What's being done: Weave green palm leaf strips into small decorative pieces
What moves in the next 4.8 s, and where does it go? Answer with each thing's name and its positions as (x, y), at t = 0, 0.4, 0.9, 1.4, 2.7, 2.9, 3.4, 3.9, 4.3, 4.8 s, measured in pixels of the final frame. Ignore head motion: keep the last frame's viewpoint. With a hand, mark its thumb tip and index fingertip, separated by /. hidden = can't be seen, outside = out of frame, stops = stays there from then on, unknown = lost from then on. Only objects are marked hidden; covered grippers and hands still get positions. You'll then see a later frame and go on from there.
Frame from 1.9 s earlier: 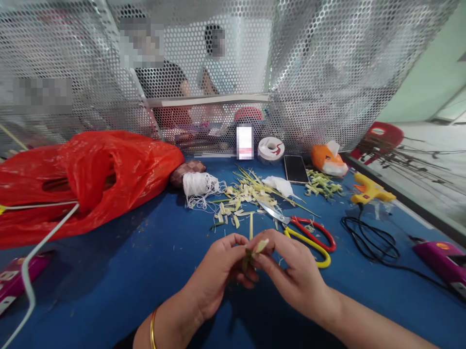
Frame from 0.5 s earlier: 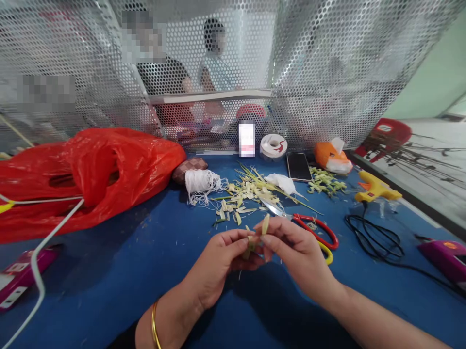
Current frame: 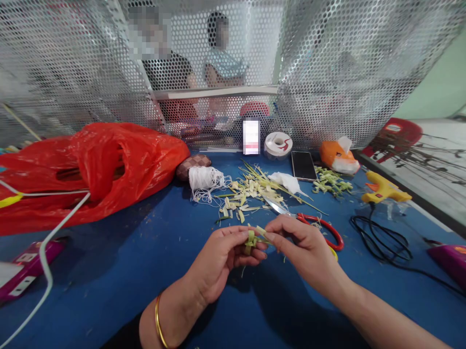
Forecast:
woven green palm leaf piece: (251, 239) (252, 240) (255, 244) (256, 245) (264, 263) (266, 266) (274, 279) (272, 273) (255, 250) (250, 245)
left hand: (253, 232)/(262, 236) (254, 231)/(262, 235) (260, 237)/(266, 237) (262, 239)/(268, 240) (273, 261)/(275, 267) (274, 266)/(276, 270) (281, 286)/(283, 291) (275, 264)/(290, 276) (259, 232)/(271, 246) (252, 228)/(253, 240)
right hand: (267, 233)/(265, 242) (269, 235)/(260, 245) (268, 237)/(265, 239) (266, 238)/(265, 238) (257, 251)/(261, 260) (257, 252)/(261, 266) (256, 238)/(263, 252) (264, 224)/(269, 237) (263, 227)/(271, 248) (262, 236)/(267, 248)

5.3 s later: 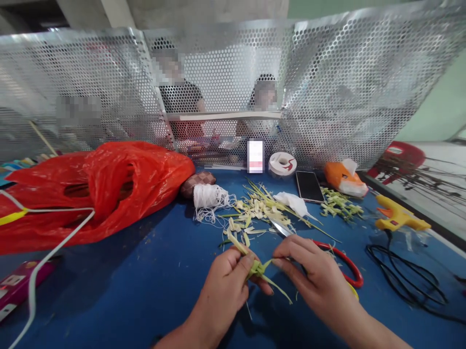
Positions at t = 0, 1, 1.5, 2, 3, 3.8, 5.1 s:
woven green palm leaf piece: (257, 269) (249, 258) (268, 277) (272, 285) (261, 237) (263, 244) (264, 250)
left hand: (256, 248)/(258, 262) (245, 243)/(249, 259) (264, 261)/(264, 282) (280, 278)/(279, 290) (275, 241)/(270, 231) (272, 243)/(271, 234) (277, 250)/(270, 251)
right hand: (278, 258)/(275, 264) (271, 264)/(275, 285) (272, 252)/(277, 266) (269, 260)/(274, 273) (262, 272)/(253, 268) (258, 279)/(266, 298) (270, 259)/(271, 261)

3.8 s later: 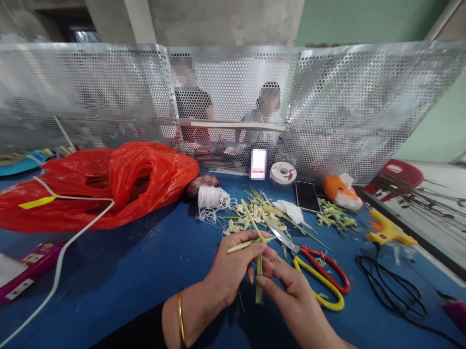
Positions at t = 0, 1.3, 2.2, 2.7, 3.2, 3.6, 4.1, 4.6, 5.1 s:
woven green palm leaf piece: (260, 243) (261, 250) (260, 247) (279, 290) (281, 303) (287, 311) (285, 291) (284, 292) (269, 253)
left hand: (268, 243)/(268, 236) (272, 250)/(266, 251) (266, 250)/(265, 250) (287, 297)/(294, 303) (289, 296)/(300, 315) (297, 315)/(311, 334) (294, 280)/(295, 305) (292, 285)/(299, 304) (274, 248)/(279, 253)
right hand: (254, 273)/(260, 291) (265, 258)/(266, 261) (267, 268)/(273, 288) (269, 254)/(258, 258) (264, 262)/(273, 270) (265, 264)/(274, 271) (267, 248)/(269, 258) (270, 257)/(275, 267) (281, 235)/(277, 239)

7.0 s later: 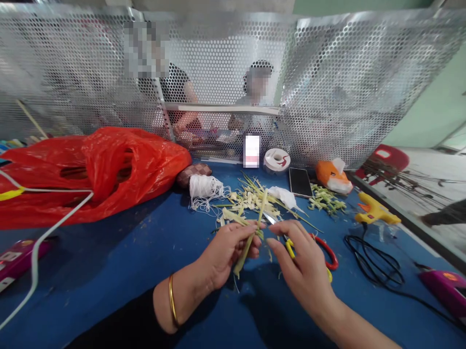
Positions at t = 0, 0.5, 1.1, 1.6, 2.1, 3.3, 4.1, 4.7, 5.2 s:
woven green palm leaf piece: (257, 231) (257, 234) (254, 234) (263, 248) (266, 256) (271, 274) (253, 234) (256, 233) (257, 234)
left hand: (260, 227)/(264, 229) (268, 235)/(263, 235) (263, 230)/(261, 235) (273, 239)/(270, 258) (274, 256)/(271, 267) (280, 268)/(284, 287) (257, 225)/(263, 239) (263, 231)/(260, 236) (263, 233)/(262, 236)
right hand: (270, 240)/(269, 240) (262, 246)/(265, 265) (264, 245)/(268, 266) (269, 228)/(266, 239) (272, 227)/(270, 240) (262, 239)/(266, 254) (268, 224)/(265, 235) (260, 247)/(266, 268) (258, 253)/(267, 275)

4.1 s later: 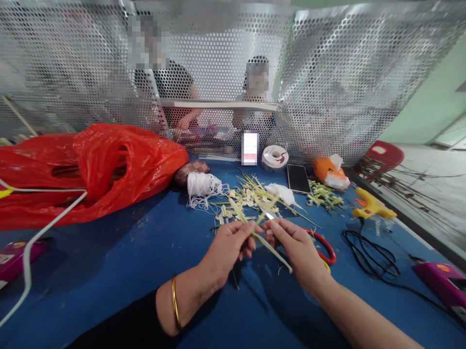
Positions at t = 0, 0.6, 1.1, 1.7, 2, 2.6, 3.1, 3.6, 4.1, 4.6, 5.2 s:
woven green palm leaf piece: (253, 231) (256, 230) (257, 231) (263, 243) (264, 247) (250, 225) (250, 230) (257, 213) (252, 218) (255, 242) (261, 261)
left hand: (257, 222)/(263, 236) (262, 228)/(260, 232) (263, 230)/(262, 233) (270, 240)/(270, 254) (273, 247)/(274, 257) (255, 222)/(253, 217) (257, 227)/(254, 225) (215, 188)/(260, 209) (246, 228)/(258, 211) (266, 236)/(267, 239) (270, 261)/(269, 273)
right hand: (268, 221)/(264, 231) (260, 244)/(266, 264) (258, 250)/(267, 271) (267, 227)/(266, 238) (268, 227)/(267, 238) (248, 246)/(248, 255) (252, 252)/(269, 270) (272, 229)/(270, 245) (270, 230)/(267, 246) (268, 244)/(265, 238) (261, 255)/(258, 265)

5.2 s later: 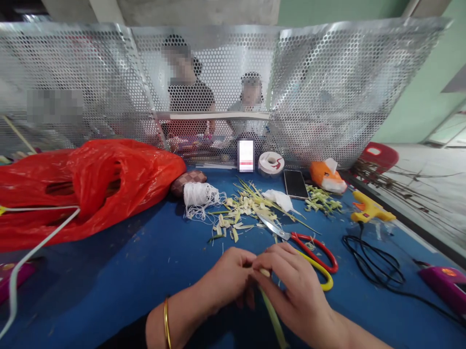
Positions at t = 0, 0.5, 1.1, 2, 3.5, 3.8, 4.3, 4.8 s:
woven green palm leaf piece: (259, 274) (240, 245) (238, 243) (255, 253) (245, 248) (247, 250) (256, 262) (258, 260)
left hand: (270, 274)/(269, 288) (248, 234)/(252, 234) (246, 235)/(247, 227) (258, 250)/(263, 246) (251, 237)/(255, 239) (256, 240)/(257, 243) (269, 263)/(269, 267) (264, 261)/(270, 265)
right hand: (259, 269)/(256, 280) (253, 274)/(242, 269) (256, 262)/(250, 255) (267, 247)/(269, 253) (260, 269)/(251, 270) (258, 264)/(250, 269) (264, 249)/(266, 263) (264, 247)/(268, 260)

